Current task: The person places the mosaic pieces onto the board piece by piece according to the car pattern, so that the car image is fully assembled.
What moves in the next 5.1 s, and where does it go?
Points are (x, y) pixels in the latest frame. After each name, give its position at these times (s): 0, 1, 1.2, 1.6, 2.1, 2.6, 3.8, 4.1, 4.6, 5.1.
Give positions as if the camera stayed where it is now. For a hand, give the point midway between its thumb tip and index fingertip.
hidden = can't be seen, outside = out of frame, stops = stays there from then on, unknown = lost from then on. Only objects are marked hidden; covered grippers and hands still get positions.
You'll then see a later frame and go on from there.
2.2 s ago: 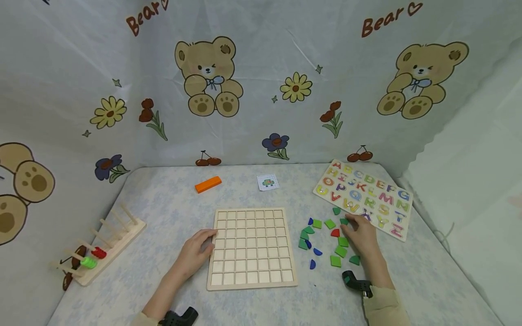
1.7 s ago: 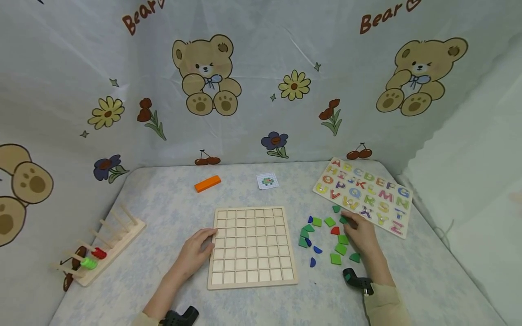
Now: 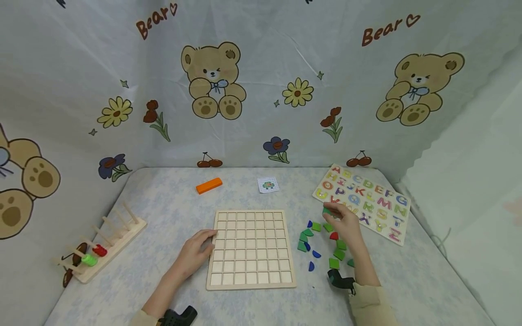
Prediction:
dark green quarter-circle tile: (326, 211) (279, 215) (271, 214) (263, 217) (260, 224) (260, 231) stops
right hand: (327, 210) (279, 214) (271, 214) (262, 217) (260, 224) (258, 231) (261, 225) (270, 213) (314, 204) (343, 213)

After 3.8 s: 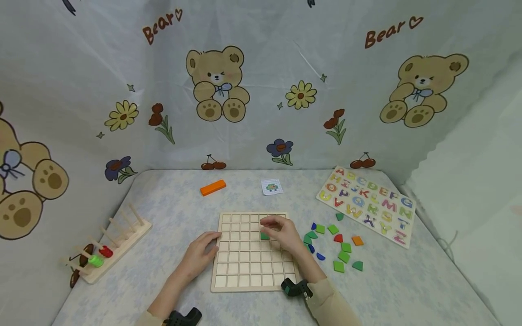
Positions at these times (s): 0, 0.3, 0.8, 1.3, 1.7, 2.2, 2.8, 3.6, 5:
right hand: (265, 226) (274, 215) (318, 205) (348, 214) (347, 221) (344, 226) (339, 229) (339, 230) (342, 222)

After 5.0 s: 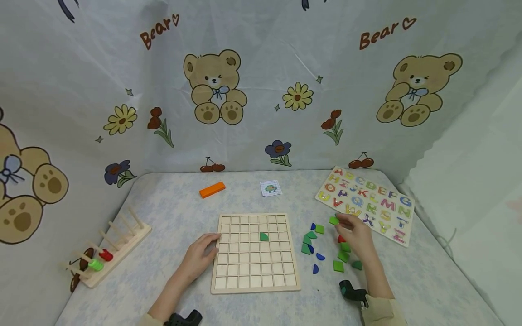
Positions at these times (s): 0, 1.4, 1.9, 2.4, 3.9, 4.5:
light green square tile: (334, 221) (277, 217) (264, 220) (257, 223) (255, 237) (254, 237)
right hand: (340, 221) (282, 217) (268, 220) (261, 224) (258, 236) (257, 230)

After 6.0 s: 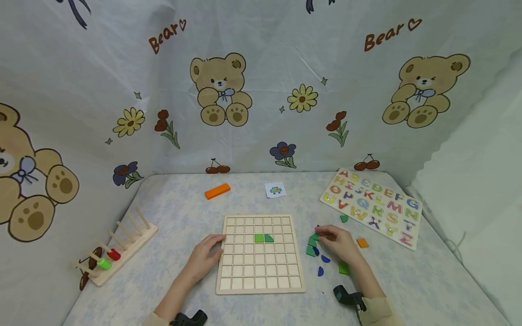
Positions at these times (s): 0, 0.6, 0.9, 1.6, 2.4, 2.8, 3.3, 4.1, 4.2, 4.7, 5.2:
dark green quarter-circle tile: (315, 237) (314, 237) (316, 235) (318, 236) (318, 237) (319, 234) (320, 226) (288, 216) (283, 216) (260, 220) (251, 221)
right hand: (321, 235) (320, 236) (322, 237) (325, 234) (322, 236) (324, 234) (325, 226) (293, 216) (287, 216) (264, 220) (255, 221)

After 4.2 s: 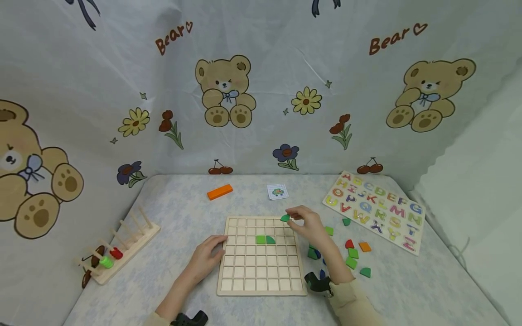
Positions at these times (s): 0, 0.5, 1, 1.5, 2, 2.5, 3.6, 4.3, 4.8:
dark green quarter-circle tile: (285, 218) (263, 222) (253, 223) (251, 230) (251, 237) stops
right hand: (290, 218) (267, 222) (257, 223) (255, 230) (254, 236) (254, 239) (262, 223) (341, 210) (355, 215)

